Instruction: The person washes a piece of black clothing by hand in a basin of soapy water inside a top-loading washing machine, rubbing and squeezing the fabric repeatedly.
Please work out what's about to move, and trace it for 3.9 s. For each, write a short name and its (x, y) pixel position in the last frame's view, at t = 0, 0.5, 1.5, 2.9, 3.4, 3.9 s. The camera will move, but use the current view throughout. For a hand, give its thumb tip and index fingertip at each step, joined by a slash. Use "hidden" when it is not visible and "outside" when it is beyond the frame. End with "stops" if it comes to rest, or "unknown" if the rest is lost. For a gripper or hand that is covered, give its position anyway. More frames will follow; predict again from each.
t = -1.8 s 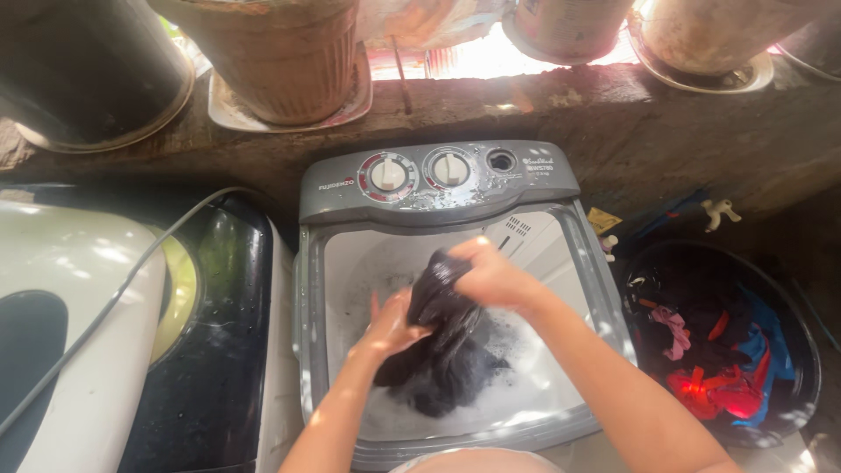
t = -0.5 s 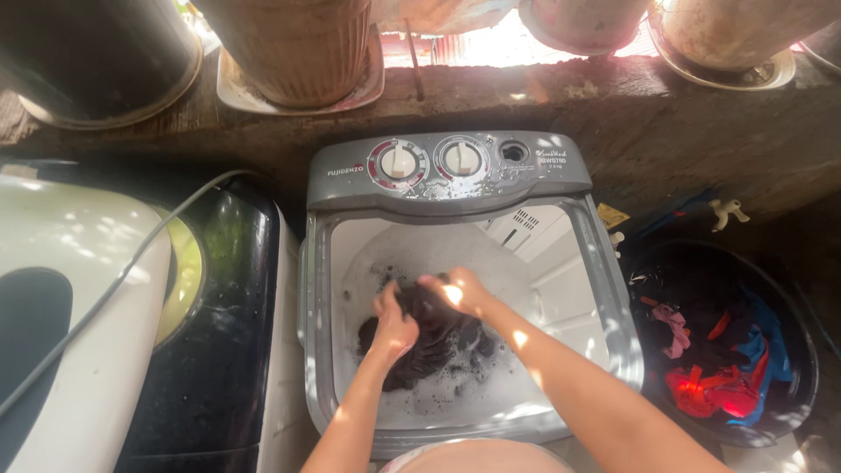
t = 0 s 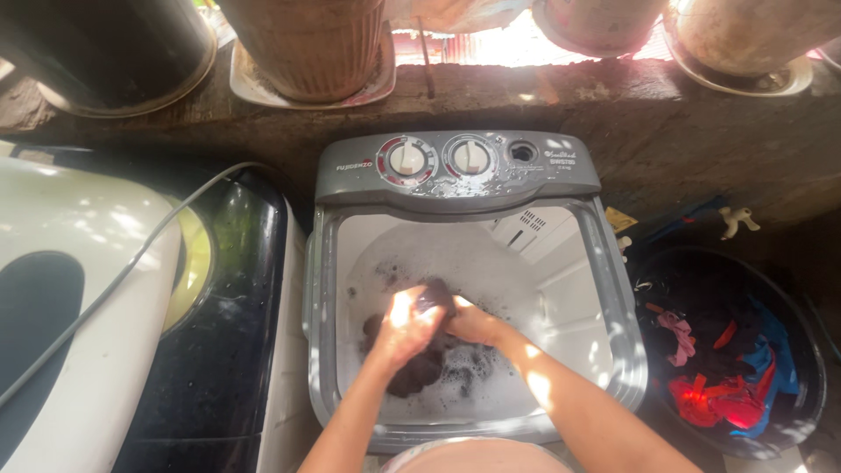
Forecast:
black garment: (420, 339) (447, 329) (432, 330) (433, 331) (436, 337) (411, 343)
left hand: (441, 311)/(431, 298) (432, 300)/(436, 291) (401, 298)/(419, 301) (430, 312)/(428, 305) (417, 290)/(444, 299) (417, 313)/(432, 316)
right hand: (435, 323)/(423, 310) (512, 334)/(500, 330) (391, 315)/(391, 323) (468, 316)/(477, 288) (461, 274)/(451, 272) (386, 330)/(408, 333)

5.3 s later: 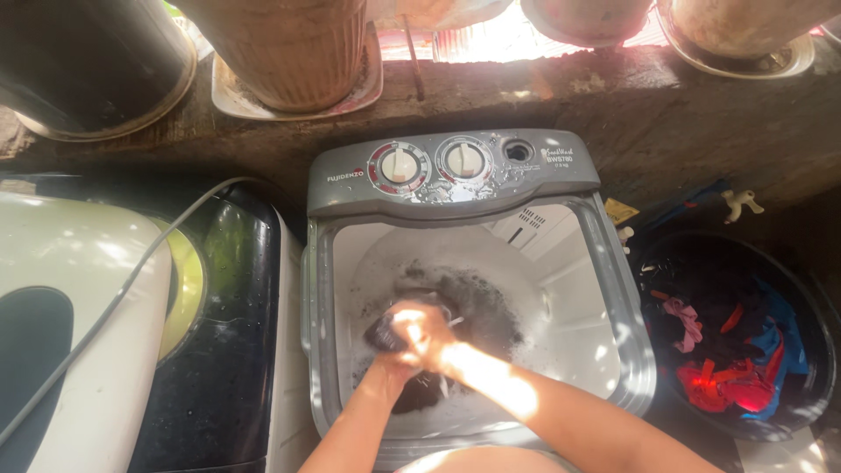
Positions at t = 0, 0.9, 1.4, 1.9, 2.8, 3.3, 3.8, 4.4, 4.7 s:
black garment: (410, 352) (423, 346) (438, 338) (435, 319) (408, 323) (443, 306) (462, 311) (425, 336) (421, 343)
left hand: (416, 309)/(433, 311) (436, 330)/(414, 299) (456, 286)/(450, 304) (432, 292)/(425, 281) (412, 300)/(435, 300) (400, 306)/(390, 300) (473, 324)/(473, 298) (426, 304)/(442, 311) (422, 309)/(435, 314)
right hand: (389, 349)/(395, 320) (422, 317)/(426, 299) (451, 326)/(441, 289) (486, 293)/(470, 282) (400, 339)/(418, 329) (510, 278)/(517, 276) (471, 265)/(469, 252) (394, 293)/(406, 297) (390, 315)/(396, 312)

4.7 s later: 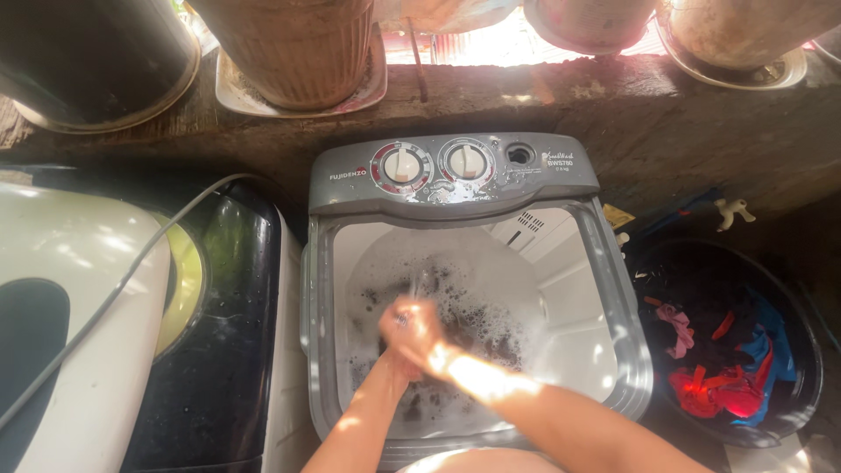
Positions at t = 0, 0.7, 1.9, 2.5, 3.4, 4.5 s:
black garment: (418, 344) (426, 350) (510, 309) (456, 334) (408, 343) (432, 308)
left hand: (419, 311)/(432, 316) (409, 303)/(436, 307) (433, 331)/(430, 321) (475, 337)/(469, 301) (410, 310)/(425, 305) (452, 347)/(433, 306)
right hand: (387, 316)/(393, 313) (392, 312)/(395, 306) (616, 173)/(613, 184) (453, 327)/(448, 316) (387, 352)/(397, 341) (414, 277)/(411, 274)

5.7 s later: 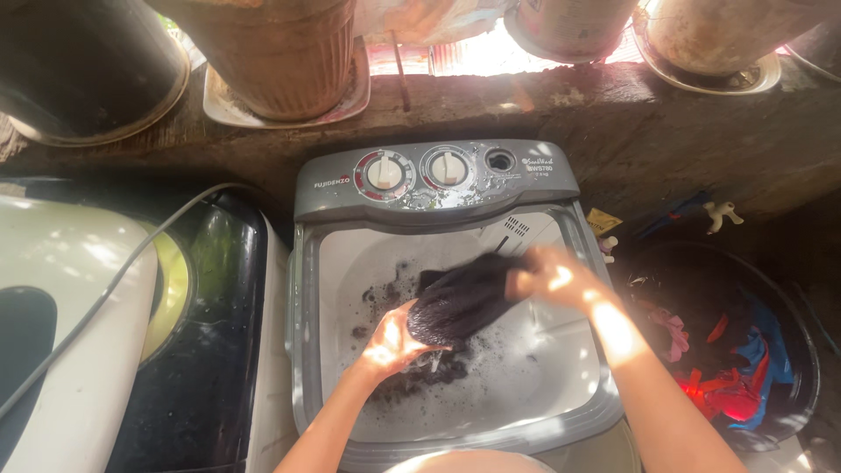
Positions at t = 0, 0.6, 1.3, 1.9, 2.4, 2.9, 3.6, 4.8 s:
black garment: (463, 300) (428, 313) (449, 330) (458, 308) (433, 320) (434, 346) (446, 310) (441, 309)
left hand: (446, 342)/(441, 309) (451, 288)/(438, 283) (456, 356)/(455, 325) (449, 351)/(450, 291) (406, 283)/(421, 268) (424, 299)/(435, 302) (433, 278)/(438, 260) (422, 282)/(446, 283)
right hand: (506, 286)/(507, 258) (410, 323)/(419, 299) (459, 322)/(448, 316) (474, 285)/(482, 276) (402, 312)/(414, 312) (424, 290)/(426, 288) (487, 308)/(485, 287) (466, 260)/(460, 264)

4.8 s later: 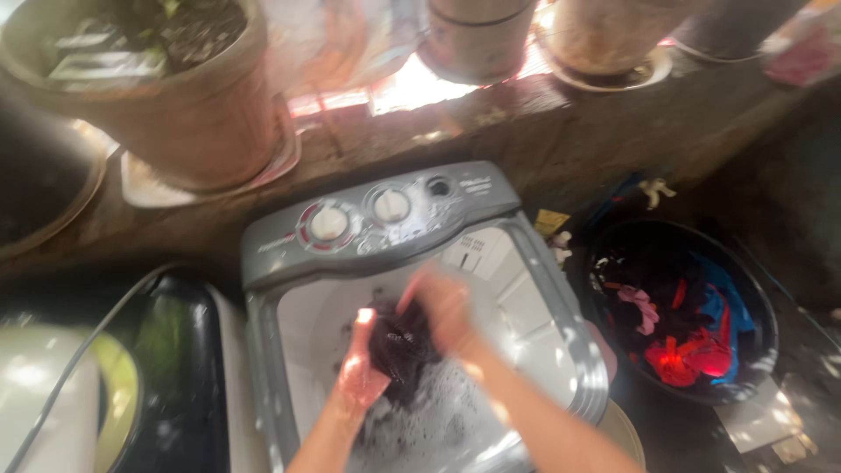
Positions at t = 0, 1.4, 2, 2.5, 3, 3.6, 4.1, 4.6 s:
black garment: (402, 347) (404, 334) (391, 364) (425, 325) (431, 371) (436, 347) (416, 340) (420, 358)
left hand: (378, 324)/(404, 317) (411, 312)/(414, 309) (344, 341)/(345, 334) (319, 329)/(359, 293) (404, 332)/(427, 335) (421, 396)/(427, 400) (402, 312)/(420, 314) (405, 325)/(417, 335)
right hand: (412, 295)/(407, 299) (406, 366)/(389, 328) (455, 360)/(453, 350) (489, 277)/(477, 260) (405, 321)/(412, 320) (455, 253)/(461, 255) (375, 334)/(387, 342) (416, 312)/(422, 302)

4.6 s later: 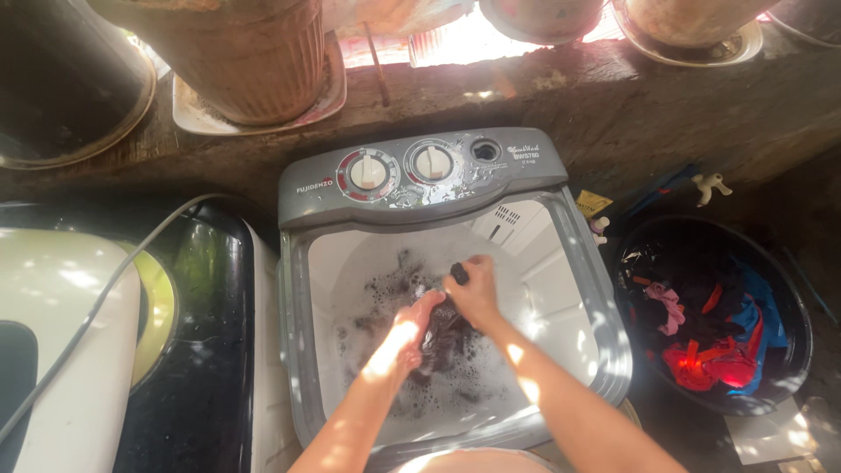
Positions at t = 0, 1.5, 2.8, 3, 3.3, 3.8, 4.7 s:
black garment: (444, 326) (574, 232) (455, 357) (447, 352) (530, 297) (440, 338) (467, 301)
left hand: (435, 290)/(444, 303) (417, 360)/(417, 349) (440, 385)/(424, 369) (448, 353)/(441, 326) (431, 365)/(439, 340) (430, 323)/(427, 297) (418, 385)/(414, 356)
right hand: (445, 280)/(452, 272) (604, 209)/(591, 175) (447, 324)/(447, 312) (444, 312)/(444, 311) (694, 201)/(639, 203) (453, 320)/(441, 288) (527, 271)/(508, 258)

